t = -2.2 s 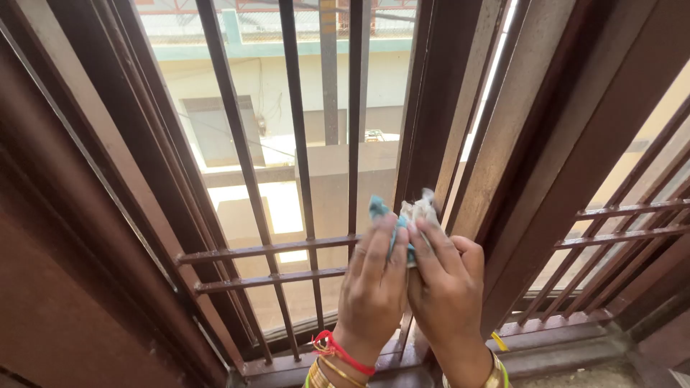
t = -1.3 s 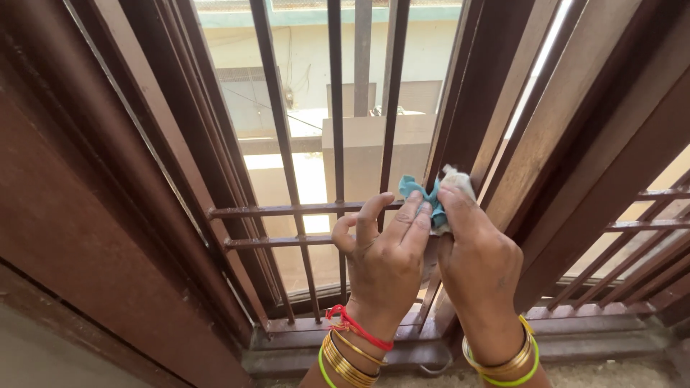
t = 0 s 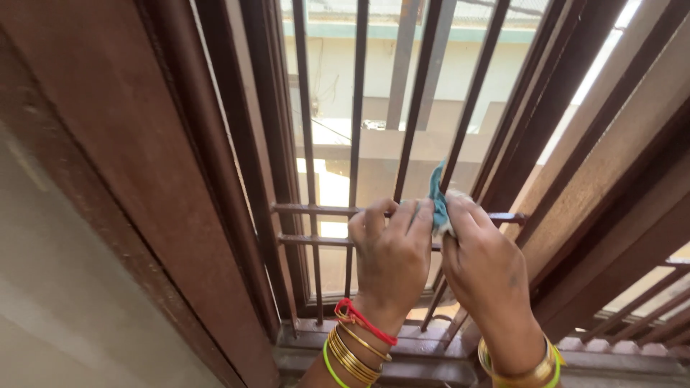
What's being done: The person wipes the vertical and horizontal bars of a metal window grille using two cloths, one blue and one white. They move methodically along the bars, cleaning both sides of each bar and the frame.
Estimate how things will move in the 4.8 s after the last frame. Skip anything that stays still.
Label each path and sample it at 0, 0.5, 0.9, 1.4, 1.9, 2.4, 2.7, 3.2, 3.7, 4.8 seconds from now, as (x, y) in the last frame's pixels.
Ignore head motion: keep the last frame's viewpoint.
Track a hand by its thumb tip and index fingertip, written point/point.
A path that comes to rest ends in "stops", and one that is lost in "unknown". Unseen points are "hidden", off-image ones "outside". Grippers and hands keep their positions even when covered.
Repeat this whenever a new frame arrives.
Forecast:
blue cloth: (438, 200) (344, 190) (340, 195) (342, 201) (292, 187) (309, 193) (307, 198) (341, 208) (359, 198) (404, 194)
white cloth: (450, 213) (375, 204) (350, 209) (349, 218) (329, 192) (336, 202) (341, 209) (349, 219) (360, 229) (431, 219)
left hand: (427, 224)/(429, 202) (329, 227)/(333, 202) (335, 216)/(333, 196) (334, 213)/(338, 201) (298, 220)/(296, 199) (306, 212)/(295, 192) (304, 219)/(302, 205) (340, 228)/(329, 204) (348, 216)/(340, 223) (391, 216)/(388, 213)
right hand: (450, 227)/(446, 195) (370, 234)/(364, 198) (350, 205)/(350, 206) (351, 225)/(347, 207) (328, 225)/(319, 193) (311, 206)/(318, 213) (314, 216)/(316, 206) (361, 252)/(349, 211) (369, 234)/(367, 223) (419, 233)/(410, 212)

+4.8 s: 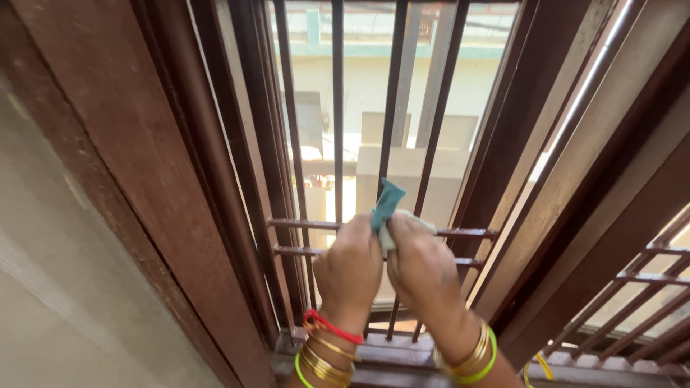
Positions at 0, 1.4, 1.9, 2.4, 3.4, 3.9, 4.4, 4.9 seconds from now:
blue cloth: (384, 207) (419, 213) (426, 216) (434, 239) (446, 221) (457, 231) (447, 168) (430, 191)
white cloth: (405, 230) (445, 229) (450, 228) (453, 222) (481, 221) (488, 222) (481, 199) (467, 220)
left hand: (372, 226)/(371, 224) (412, 235)/(403, 210) (410, 236)/(412, 212) (441, 251)/(432, 226) (440, 245)/(450, 223) (451, 249)/(455, 226) (428, 167)/(429, 141) (428, 208)/(427, 190)
right hand: (395, 242)/(388, 223) (423, 233)/(422, 234) (421, 232)/(422, 231) (442, 260)/(444, 232) (455, 235)/(461, 218) (467, 249)/(468, 218) (484, 196)/(467, 189) (454, 224)/(466, 219)

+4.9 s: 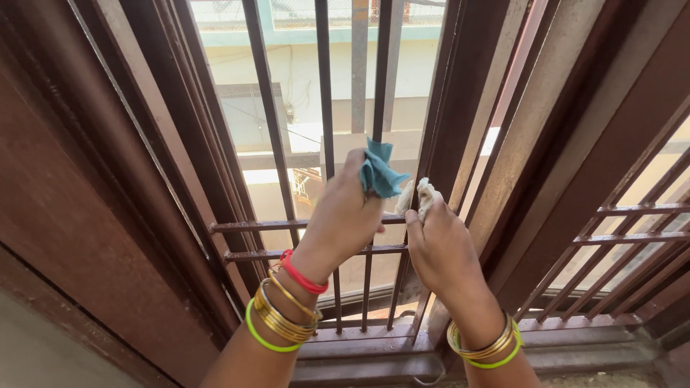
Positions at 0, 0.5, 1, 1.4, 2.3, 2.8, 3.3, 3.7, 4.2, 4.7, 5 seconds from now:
blue cloth: (378, 171) (390, 46) (392, 29) (382, 179) (380, 178) (379, 181) (383, 179) (385, 180) (379, 183) (393, 213) (399, 208)
white cloth: (420, 198) (422, 196) (422, 199) (423, 196) (454, 5) (447, 29) (418, 187) (412, 205) (416, 220) (423, 220) (428, 211)
left hand: (378, 190)/(376, 171) (412, 68)/(407, 64) (422, 63)/(417, 52) (412, 200)/(396, 182) (394, 202)/(370, 176) (393, 203)/(368, 173) (392, 201)/(365, 170) (392, 202)/(366, 173) (389, 201)/(361, 168) (386, 218)/(385, 196) (401, 236)/(405, 206)
right hand: (408, 204)/(420, 198) (409, 204)/(420, 193) (410, 207)/(418, 193) (409, 205)/(420, 191) (429, 30)/(425, 32) (401, 63)/(437, 24) (404, 192)/(411, 190) (406, 214)/(421, 199) (417, 227)/(418, 201) (416, 222)/(419, 202) (423, 228)/(421, 199)

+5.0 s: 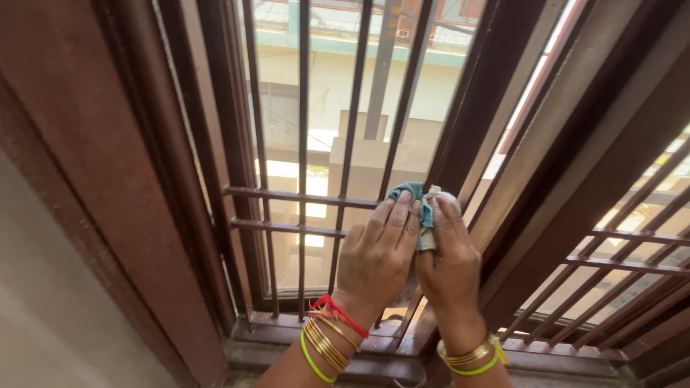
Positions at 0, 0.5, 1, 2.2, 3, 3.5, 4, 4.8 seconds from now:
blue cloth: (410, 204) (339, 206) (285, 203) (270, 187) (329, 196) (394, 201) (394, 202) (389, 193)
white cloth: (438, 212) (428, 222) (428, 218) (305, 202) (368, 210) (436, 216) (427, 220) (428, 216)
left hand: (408, 232)/(416, 203) (325, 207)/(324, 190) (275, 205)/(274, 188) (269, 207)/(274, 187) (353, 227)/(351, 200) (418, 237)/(420, 201) (408, 225)/(406, 196) (403, 218)/(409, 204)
right hand: (431, 229)/(432, 200) (434, 235)/(429, 200) (426, 222)/(430, 201) (287, 225)/(283, 190) (360, 224)/(365, 201) (434, 226)/(440, 203) (434, 223)/(427, 199) (435, 229)/(430, 194)

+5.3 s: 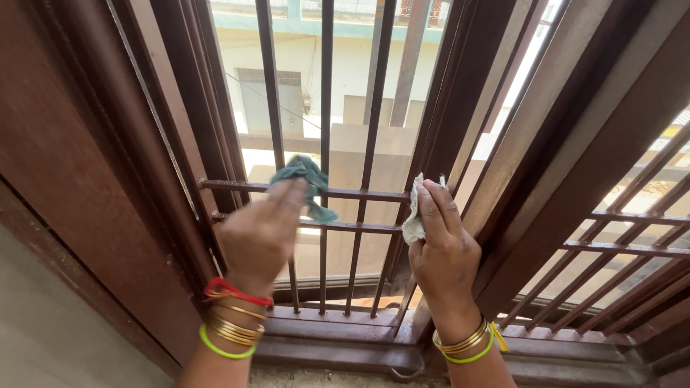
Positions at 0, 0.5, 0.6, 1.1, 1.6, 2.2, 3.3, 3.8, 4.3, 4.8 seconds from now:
blue cloth: (304, 184) (261, 183) (260, 182) (228, 179) (232, 185) (228, 185) (223, 185) (223, 190) (227, 192) (220, 184)
white cloth: (420, 209) (422, 211) (419, 209) (408, 212) (377, 202) (343, 198) (330, 101) outside (323, 165) (374, 190)
left hand: (307, 200)/(308, 183) (259, 201)/(260, 188) (254, 200)/(257, 185) (231, 195)/(226, 175) (243, 207)/(230, 181) (238, 214)/(227, 183) (233, 214)/(224, 182) (237, 218)/(223, 184) (246, 217)/(225, 185) (231, 203)/(217, 183)
right hand: (420, 220)/(419, 188) (422, 224)/(422, 187) (419, 224)/(422, 187) (407, 230)/(417, 191) (380, 210)/(392, 189) (346, 206)/(359, 181) (329, 105)/(325, 102) outside (313, 167)/(320, 176) (371, 193)/(389, 163)

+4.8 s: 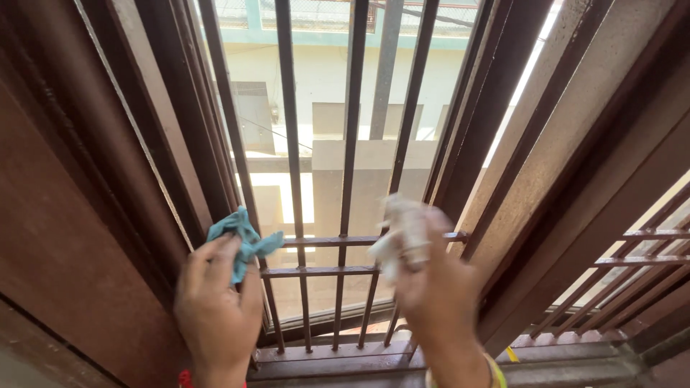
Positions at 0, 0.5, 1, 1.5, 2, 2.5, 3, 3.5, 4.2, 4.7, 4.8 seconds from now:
blue cloth: (241, 240) (318, 189) (285, 191) (287, 191) (291, 188) (302, 179) (302, 42) (307, 108) (308, 226) (300, 235) (298, 235)
white cloth: (402, 234) (447, 198) (436, 212) (490, 61) (443, 181) (441, 215) (438, 212) (438, 217) (442, 219) (443, 222) (444, 224)
left hand: (255, 259)/(239, 240) (317, 188)/(300, 152) (286, 194)/(276, 183) (301, 200)/(292, 187) (311, 204)/(294, 185) (312, 193)/(303, 195) (328, 33)/(315, 14) (338, 116)/(323, 108) (322, 242)/(304, 228) stops
right hand: (400, 238)/(414, 206) (437, 206)/(446, 200) (438, 232)/(443, 202) (487, 27)/(507, 38) (410, 201)/(443, 172) (418, 225)/(445, 216) (417, 222)/(443, 214) (416, 224)/(441, 215) (420, 229)/(445, 219) (425, 237)/(446, 217) (428, 242)/(446, 216)

